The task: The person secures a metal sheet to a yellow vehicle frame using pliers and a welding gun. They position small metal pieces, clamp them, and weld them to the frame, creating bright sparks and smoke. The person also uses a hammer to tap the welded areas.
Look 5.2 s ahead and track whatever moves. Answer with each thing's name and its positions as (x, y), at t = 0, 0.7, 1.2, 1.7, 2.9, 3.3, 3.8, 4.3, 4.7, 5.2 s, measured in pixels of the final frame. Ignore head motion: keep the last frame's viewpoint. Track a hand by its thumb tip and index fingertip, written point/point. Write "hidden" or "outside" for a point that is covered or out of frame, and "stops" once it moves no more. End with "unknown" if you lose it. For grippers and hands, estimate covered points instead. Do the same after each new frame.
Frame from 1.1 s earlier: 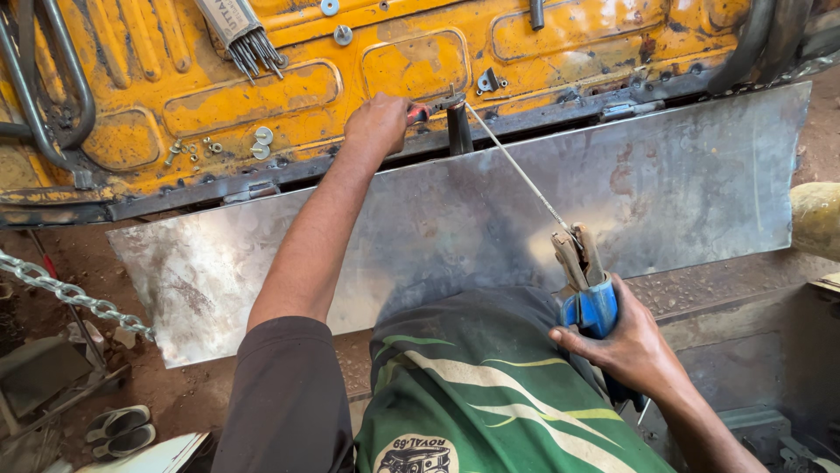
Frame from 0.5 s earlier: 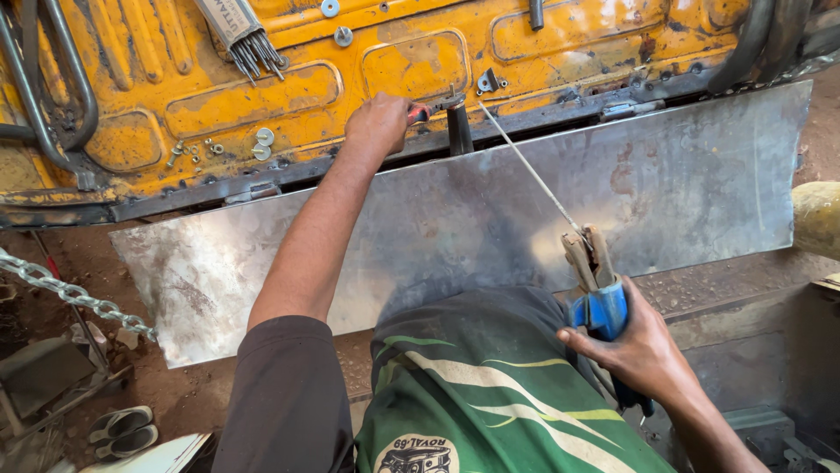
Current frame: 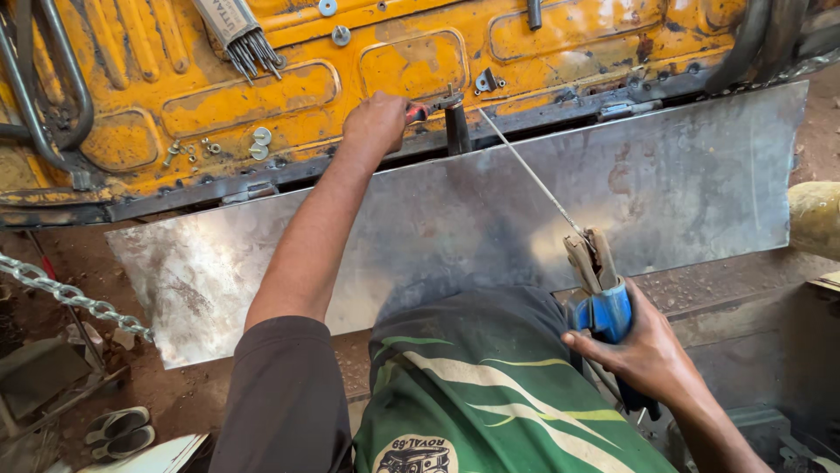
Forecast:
blue welding electrode holder with rod: (605, 307) (594, 304) (593, 302) (592, 306) (586, 303) (586, 305) (584, 303) (585, 303) (588, 303) (574, 306)
left hand: (402, 122)/(414, 113) (396, 124)/(403, 114) (400, 115)/(406, 110) (404, 114)/(403, 110) (405, 128)/(405, 112) (409, 115)/(402, 113) (410, 113)/(412, 105) (408, 123)/(404, 118) (403, 134)/(402, 122) (399, 119)/(402, 100)
right hand: (569, 338)/(598, 291) (555, 338)/(591, 288) (552, 333)/(584, 283) (551, 337)/(586, 292) (547, 334)/(577, 286) (544, 336)/(579, 283) (543, 336)/(574, 292) (544, 333)/(574, 286) (546, 330)/(573, 289) (534, 337)/(572, 294)

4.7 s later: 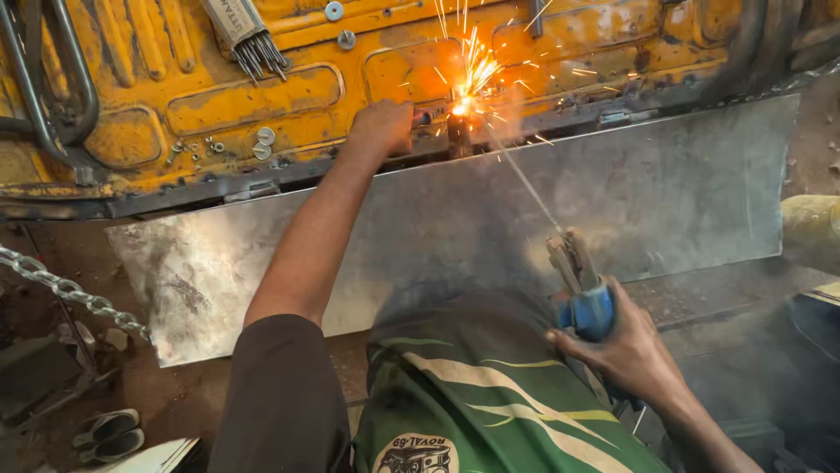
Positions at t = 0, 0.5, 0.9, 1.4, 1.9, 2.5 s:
blue welding electrode holder with rod: (588, 307) (574, 310) (565, 305) stops
red-handled pliers: (421, 117) (428, 105) (432, 106) (434, 103) stops
left hand: (407, 139)/(405, 127) (404, 124)/(407, 105) (406, 124)/(408, 105) (405, 115)/(410, 103) (412, 112)/(413, 99) (413, 115)/(411, 101)
right hand: (547, 334)/(574, 294) (535, 341)/(572, 299) (527, 336)/(564, 281) (524, 337)/(558, 285) (529, 334)/(565, 283) (526, 332)/(551, 288)

